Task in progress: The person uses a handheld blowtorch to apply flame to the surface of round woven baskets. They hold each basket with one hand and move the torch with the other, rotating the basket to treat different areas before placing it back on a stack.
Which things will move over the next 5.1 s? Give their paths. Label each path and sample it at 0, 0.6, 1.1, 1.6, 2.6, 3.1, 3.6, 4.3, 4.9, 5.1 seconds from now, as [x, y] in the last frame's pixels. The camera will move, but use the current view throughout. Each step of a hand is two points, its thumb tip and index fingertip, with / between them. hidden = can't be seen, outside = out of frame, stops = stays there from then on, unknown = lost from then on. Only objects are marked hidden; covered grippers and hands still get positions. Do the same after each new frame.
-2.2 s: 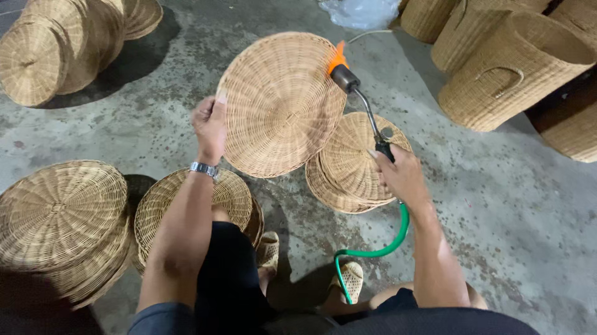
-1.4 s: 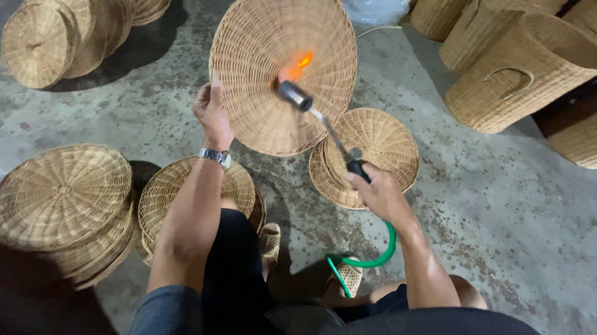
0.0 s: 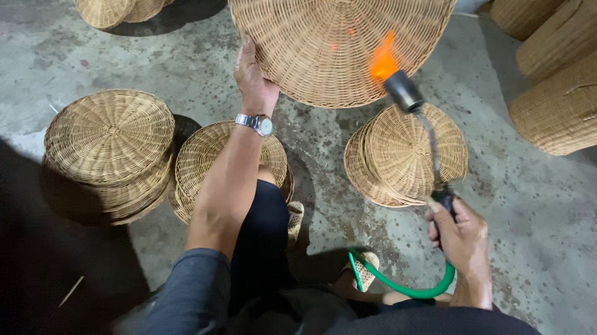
blowtorch with green hose: [437, 172] [463, 156] [455, 176] [525, 228] [516, 230] [417, 187] [441, 174] [464, 167] [472, 173] [476, 171]
round woven basket lid: [341, 23] [342, 30] [345, 34] [361, 41] [371, 45] [346, 30] [347, 21] [358, 40] [366, 66] [364, 80]
left hand: [245, 43]/[254, 30] [249, 45]/[261, 36] [250, 47]/[263, 35] [256, 42]/[273, 31] [260, 42]/[279, 33] [262, 40]/[269, 39] [262, 41]/[272, 37] [272, 43]/[279, 40] [289, 49]/[294, 53] [298, 55]/[302, 59]
right hand: [434, 201]/[430, 212] [447, 180]/[441, 195] [440, 205]/[436, 216] [544, 206]/[522, 218] [530, 215]/[510, 228] [420, 216]/[418, 222] [435, 198]/[432, 213] [455, 189]/[451, 207] [468, 191]/[464, 206] [471, 191]/[464, 206]

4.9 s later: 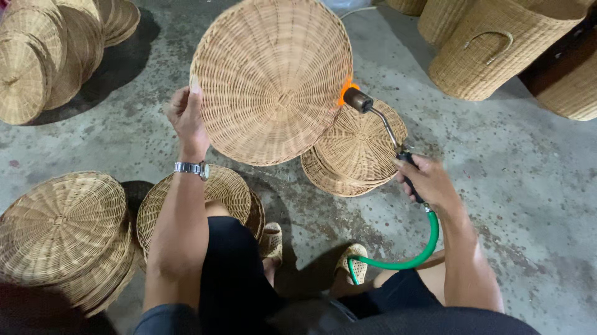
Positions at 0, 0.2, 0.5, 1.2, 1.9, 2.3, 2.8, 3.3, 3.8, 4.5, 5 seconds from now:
blowtorch with green hose: [396, 143] [398, 141] [395, 140] [352, 129] [333, 146] [326, 177] [342, 173] [326, 159] [323, 170] [376, 161] [369, 134]
round woven basket lid: [272, 82] [276, 95] [277, 104] [288, 108] [278, 91] [246, 76] [238, 72] [258, 71] [252, 68] [266, 73] [286, 121]
left hand: [194, 90]/[201, 91] [205, 92]/[211, 94] [213, 95]/[217, 95] [233, 98]/[239, 101] [222, 96]/[230, 94] [190, 94]/[199, 90] [176, 95]/[185, 88] [189, 91]/[198, 90] [188, 90]/[196, 86] [181, 88]/[189, 85] [227, 109]/[220, 90]
right hand: [398, 161]/[400, 175] [400, 160]/[401, 175] [396, 158]/[397, 174] [356, 149]/[359, 162] [337, 168]/[343, 181] [336, 196]/[340, 205] [352, 193]/[356, 206] [336, 179]/[342, 191] [335, 190]/[337, 198] [384, 178]/[387, 195] [373, 154]/[376, 168]

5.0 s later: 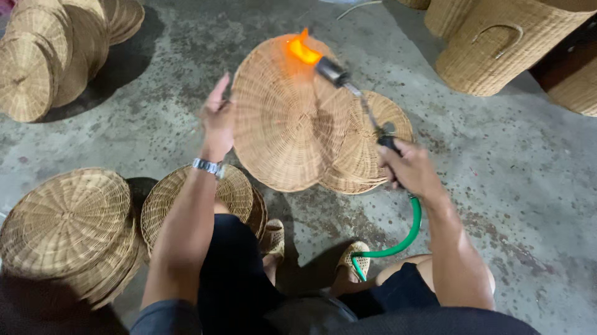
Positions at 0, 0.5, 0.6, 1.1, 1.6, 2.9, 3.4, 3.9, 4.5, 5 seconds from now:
blowtorch with green hose: [376, 128] [443, 140] [448, 142] [424, 145] [312, 133] [358, 105] [357, 111] [361, 135] [364, 95] [352, 102]
round woven basket lid: [291, 114] [287, 163] [286, 168] [274, 114] [283, 90] [271, 72] [272, 67] [259, 55] [254, 48] [257, 52]
left hand: [232, 100]/[225, 80] [278, 151]/[274, 132] [270, 147]/[272, 138] [237, 95]/[222, 110] [213, 89]/[218, 103] [196, 89]/[203, 90] [195, 87]/[206, 90] [183, 90]/[191, 91] [179, 85]/[189, 84] [184, 86]/[194, 90]
right hand: [379, 149]/[381, 163] [436, 159]/[433, 171] [440, 161]/[435, 175] [419, 166]/[417, 176] [317, 154]/[319, 159] [351, 124]/[356, 133] [353, 133]/[357, 145] [365, 156]/[368, 167] [362, 118]/[365, 130] [354, 119]/[359, 129]

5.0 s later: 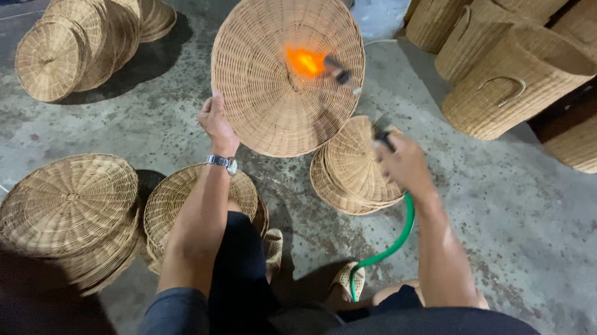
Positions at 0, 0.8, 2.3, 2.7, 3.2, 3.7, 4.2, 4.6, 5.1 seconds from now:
blowtorch with green hose: [375, 128] [393, 112] [363, 183] [411, 127] [412, 116] [400, 101] [402, 110] [364, 157] [358, 165]
round woven basket lid: [288, 73] [281, 63] [263, 51] [280, 54] [320, 65] [349, 156] [323, 174] [303, 137] [313, 98]
left hand: [216, 95]/[224, 100] [209, 95]/[217, 92] [197, 93]/[206, 87] [205, 93]/[214, 82] [231, 104]/[248, 93] [312, 127]/[295, 79] [302, 134]/[290, 138] [277, 117]/[265, 121] [254, 99]/[257, 105]
right hand: [376, 143]/[378, 153] [391, 131]/[396, 148] [367, 201]/[368, 211] [392, 149]/[392, 158] [383, 134]/[388, 136] [387, 139]/[398, 125] [395, 139]/[404, 142] [368, 179]/[371, 188] [361, 183]/[364, 197]

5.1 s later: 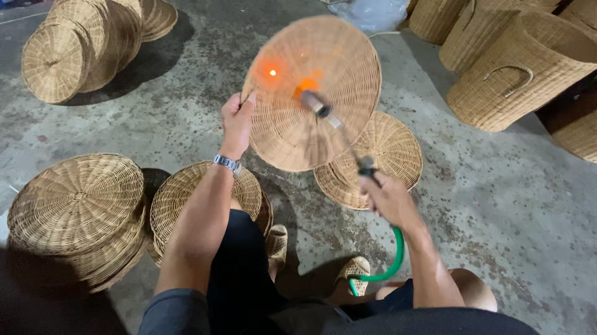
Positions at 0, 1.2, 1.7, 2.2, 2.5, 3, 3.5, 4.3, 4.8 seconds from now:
blowtorch with green hose: [358, 160] [384, 155] [411, 141] [406, 171] [420, 161] [433, 149] [407, 141] [424, 139] [386, 154]
round woven basket lid: [312, 94] [292, 65] [302, 69] [301, 76] [305, 80] [308, 103] [315, 116] [311, 123] [320, 118]
left hand: [252, 96]/[256, 102] [225, 88]/[233, 92] [235, 89]/[241, 90] [234, 89]/[240, 93] [239, 88]/[242, 95] [252, 94]/[251, 100] [270, 99]/[268, 100] [279, 103]/[270, 102] [271, 101]/[270, 100]
right hand: [361, 178]/[364, 192] [383, 172]/[383, 187] [410, 156]/[407, 174] [409, 183]/[408, 200] [423, 173]/[419, 190] [433, 164]/[427, 179] [408, 157]/[407, 173] [423, 153]/[423, 170] [389, 169]/[391, 186]

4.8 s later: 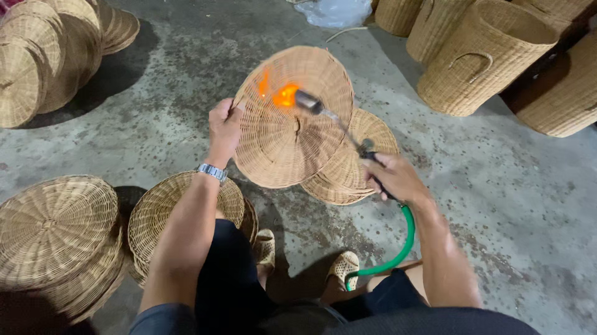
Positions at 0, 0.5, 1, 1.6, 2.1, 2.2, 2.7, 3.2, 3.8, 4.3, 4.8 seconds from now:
blowtorch with green hose: [358, 147] [356, 165] [451, 147] [442, 152] [399, 133] [395, 133] [387, 135] [373, 143] [319, 184] [328, 174] [343, 174]
round woven basket lid: [292, 117] [288, 98] [331, 94] [345, 142] stops
round woven basket lid: [187, 216] [187, 216] [187, 216] [187, 216] [179, 217] [177, 213] [165, 206] [194, 96] [238, 81] [234, 79] [234, 75]
left hand: [240, 104]/[240, 103] [228, 100]/[235, 100] [282, 114]/[288, 112] [187, 160]/[177, 153] [162, 257]/[145, 266] [163, 257]/[147, 268] [139, 231]/[127, 232] [149, 108]/[149, 105] [173, 92]/[177, 89] [161, 96]/[164, 91] [159, 95]/[161, 90]
right hand: [362, 161]/[365, 177] [364, 179]/[368, 194] [443, 161]/[438, 175] [438, 167]/[435, 178] [396, 149]/[400, 160] [392, 148]/[395, 155] [386, 151]/[387, 162] [370, 163]/[373, 172] [324, 202]/[329, 212] [331, 192]/[334, 202] [348, 192]/[349, 203]

